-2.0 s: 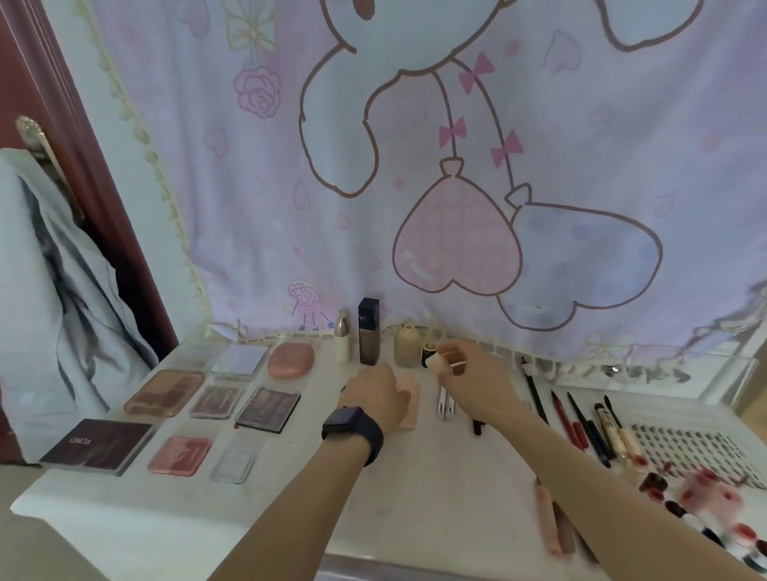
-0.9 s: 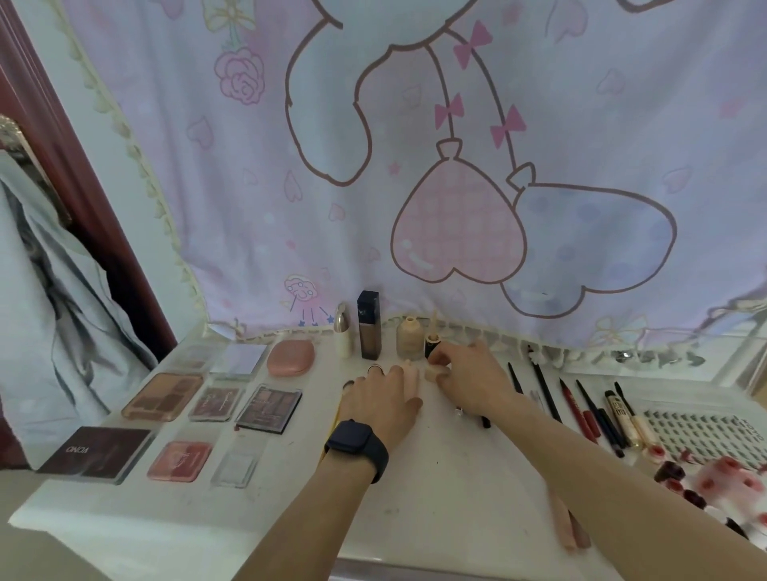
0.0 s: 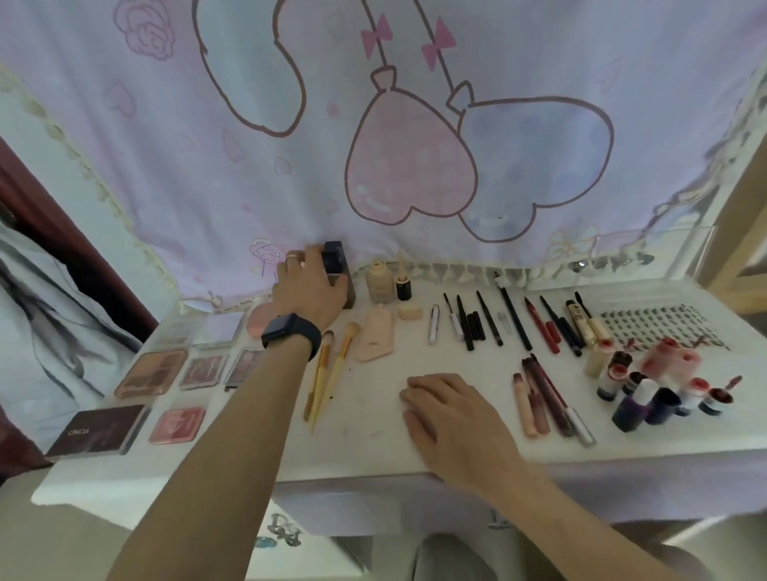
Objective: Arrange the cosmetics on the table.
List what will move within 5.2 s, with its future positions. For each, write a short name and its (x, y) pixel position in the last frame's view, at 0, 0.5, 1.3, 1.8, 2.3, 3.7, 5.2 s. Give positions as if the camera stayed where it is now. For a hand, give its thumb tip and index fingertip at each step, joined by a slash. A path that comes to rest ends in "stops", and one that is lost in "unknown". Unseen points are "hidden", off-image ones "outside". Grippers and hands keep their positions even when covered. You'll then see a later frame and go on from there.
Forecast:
brown foundation bottle: (346, 289) (347, 290) (372, 312) (455, 398) (474, 417) (362, 402) (377, 358)
black square bottle cap: (334, 256) (338, 256) (336, 273) (436, 350) (522, 407) (481, 381) (414, 357)
left hand: (341, 275)/(320, 255) (344, 259)/(337, 244) (334, 274)/(334, 254) (461, 389)/(453, 376) (495, 438)/(485, 396) (376, 391)/(368, 386) (374, 372)/(354, 327)
right hand: (411, 414)/(406, 400) (412, 414)/(406, 397) (407, 393)/(413, 365) (478, 426)/(459, 427) (493, 388)/(529, 416) (473, 391)/(476, 376) (415, 369)/(428, 338)

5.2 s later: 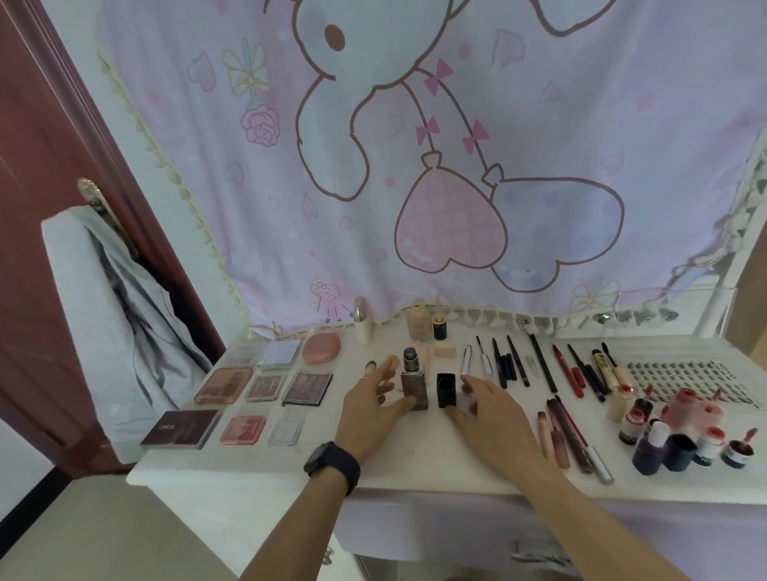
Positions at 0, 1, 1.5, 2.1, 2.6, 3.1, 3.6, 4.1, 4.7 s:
white rounded bottle: (363, 331) (362, 321) (330, 300) (507, 473) (555, 518) (546, 519) (547, 518) (535, 517) (446, 487)
silver domed bottle cap: (361, 310) (363, 307) (322, 280) (546, 461) (607, 508) (588, 524) (585, 518) (577, 519) (533, 481)
left hand: (411, 399)/(396, 358) (372, 322)/(357, 322) (342, 296)/(337, 301) (539, 483)/(518, 448) (542, 453)/(562, 501) (537, 461)/(522, 512) (539, 458)/(516, 505) (524, 459)/(514, 509) (437, 438)/(453, 483)
right hand: (447, 400)/(460, 374) (459, 411)/(471, 416) (457, 413)/(471, 413) (571, 437)/(546, 452) (579, 483)/(607, 527) (571, 469)/(592, 561) (567, 514)/(568, 531) (557, 493)/(562, 493) (524, 498)/(506, 460)

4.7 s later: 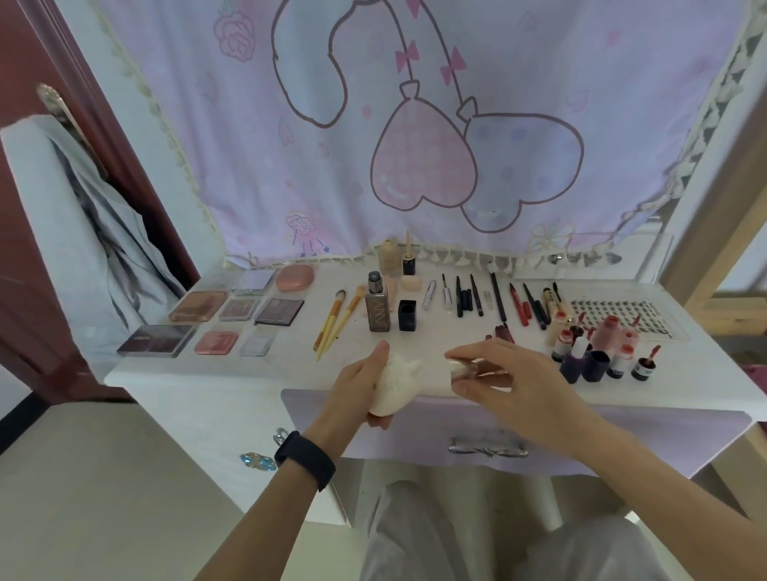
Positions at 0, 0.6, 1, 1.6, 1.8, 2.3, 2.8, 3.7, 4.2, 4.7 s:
white rounded bottle: (395, 385) (371, 338) stops
silver domed bottle cap: (465, 371) (423, 339) (411, 342) (407, 348) stops
small clear compact with white powder: (256, 345) (256, 345) (256, 345) (256, 345) (256, 345) (256, 345) (260, 346) (265, 348) (396, 357) (493, 410)
left hand: (390, 341)/(401, 381) (382, 349)/(368, 327) (380, 345)/(368, 319) (372, 353)/(362, 326) (369, 351)/(362, 325) (365, 350)/(359, 318) (295, 349)/(281, 325) (281, 347)/(262, 341) (413, 374)/(379, 334) (508, 434)/(484, 381)
right hand: (456, 386)/(445, 357) (418, 346)/(416, 330) (413, 349)/(411, 325) (411, 351)/(414, 332) (412, 350)/(416, 330) (410, 349)/(417, 327) (414, 356)/(427, 344) (417, 360)/(429, 348) (444, 371)/(436, 367) (509, 422)/(497, 421)

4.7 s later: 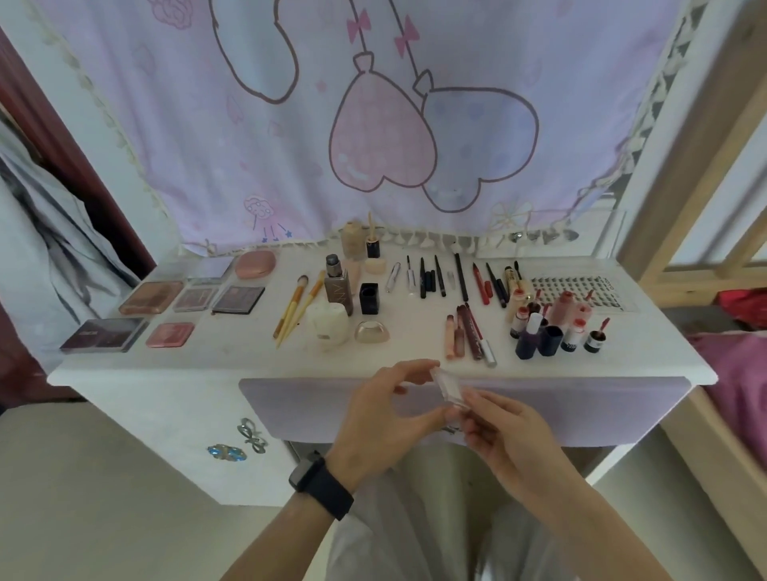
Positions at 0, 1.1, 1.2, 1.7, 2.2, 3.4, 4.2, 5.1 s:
small clear compact with white powder: (448, 388) (450, 393) (449, 391) (447, 380) (435, 367) (316, 366) (212, 344) (207, 347)
left hand: (460, 411)/(439, 359) (447, 397)/(439, 381) (445, 402)/(441, 379) (449, 395)/(436, 358) (420, 364)/(425, 349) (329, 388)/(319, 342) (226, 343)/(200, 336) (223, 347)/(195, 336)
right hand: (464, 399)/(453, 398) (448, 413)/(453, 395) (448, 412)/(451, 394) (450, 408)/(452, 372) (438, 392)/(442, 340) (358, 360)/(352, 324) (357, 369)/(393, 327) (361, 373)/(402, 339)

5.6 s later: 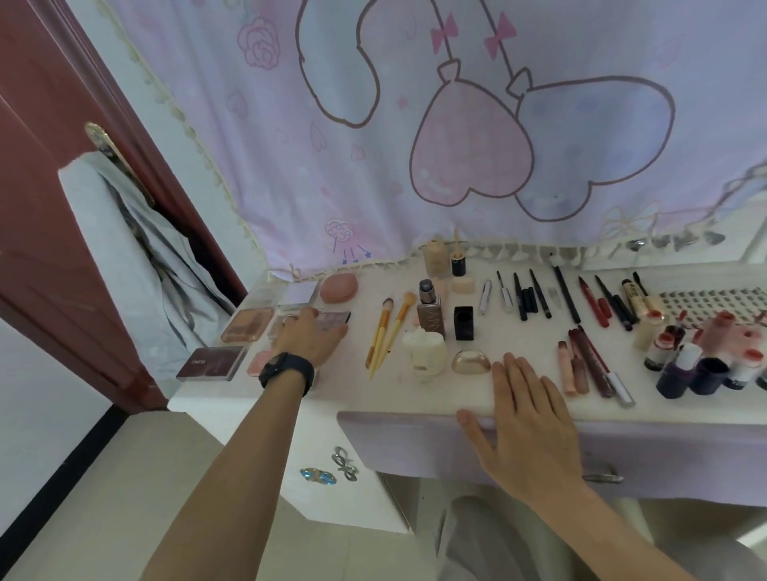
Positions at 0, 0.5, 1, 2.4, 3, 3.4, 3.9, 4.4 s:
black nine-shade eyeshadow palette: (332, 320) (329, 312) (345, 308) (587, 471) (599, 476) (599, 477) (580, 466) (598, 473)
left hand: (346, 325)/(318, 314) (345, 316)/(315, 308) (363, 315)/(326, 296) (594, 452)/(586, 445) (602, 462)/(589, 478) (611, 470)/(576, 450) (588, 453)/(557, 441) (599, 453)/(570, 437)
right hand: (466, 409)/(505, 372) (465, 407)/(502, 372) (467, 411)/(503, 371) (627, 504)/(601, 463) (600, 489)/(603, 451) (617, 481)/(603, 452) (599, 468)/(569, 434) (601, 483)/(599, 454)

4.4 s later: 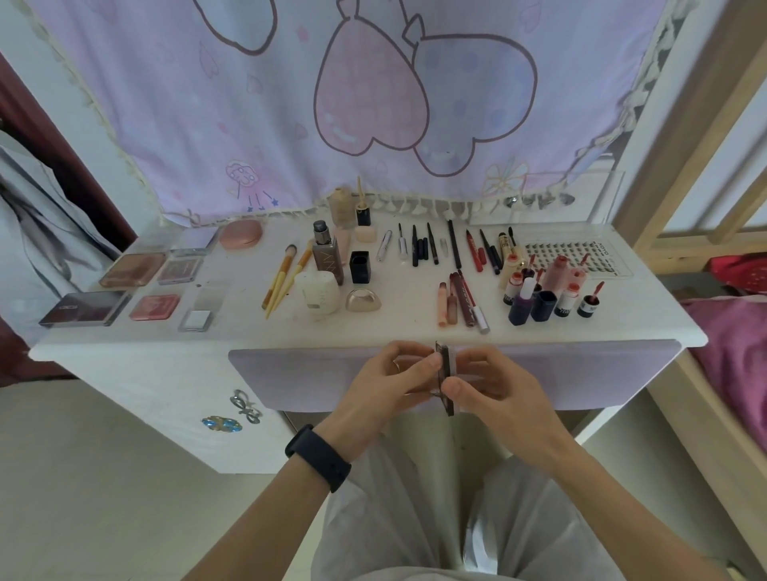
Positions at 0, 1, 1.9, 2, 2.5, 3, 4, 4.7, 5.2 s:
black nine-shade eyeshadow palette: (446, 379) (422, 343) (405, 302) (403, 309) (363, 334) (232, 308) (225, 266) (230, 275) (230, 275)
left hand: (444, 359)/(433, 355) (422, 332)/(413, 328) (387, 281)/(402, 290) (385, 277)/(392, 284) (382, 359)/(358, 294) (252, 312)/(218, 274) (237, 267)/(221, 270) (239, 225)/(200, 217) (258, 221)/(244, 229)
right hand: (443, 383)/(450, 364) (439, 344)/(421, 318) (459, 239)/(448, 255) (456, 243)/(446, 261) (400, 273)/(393, 289) (376, 327)/(385, 300) (353, 315)/(387, 273) (355, 316)/(386, 277) (353, 320)/(389, 288)

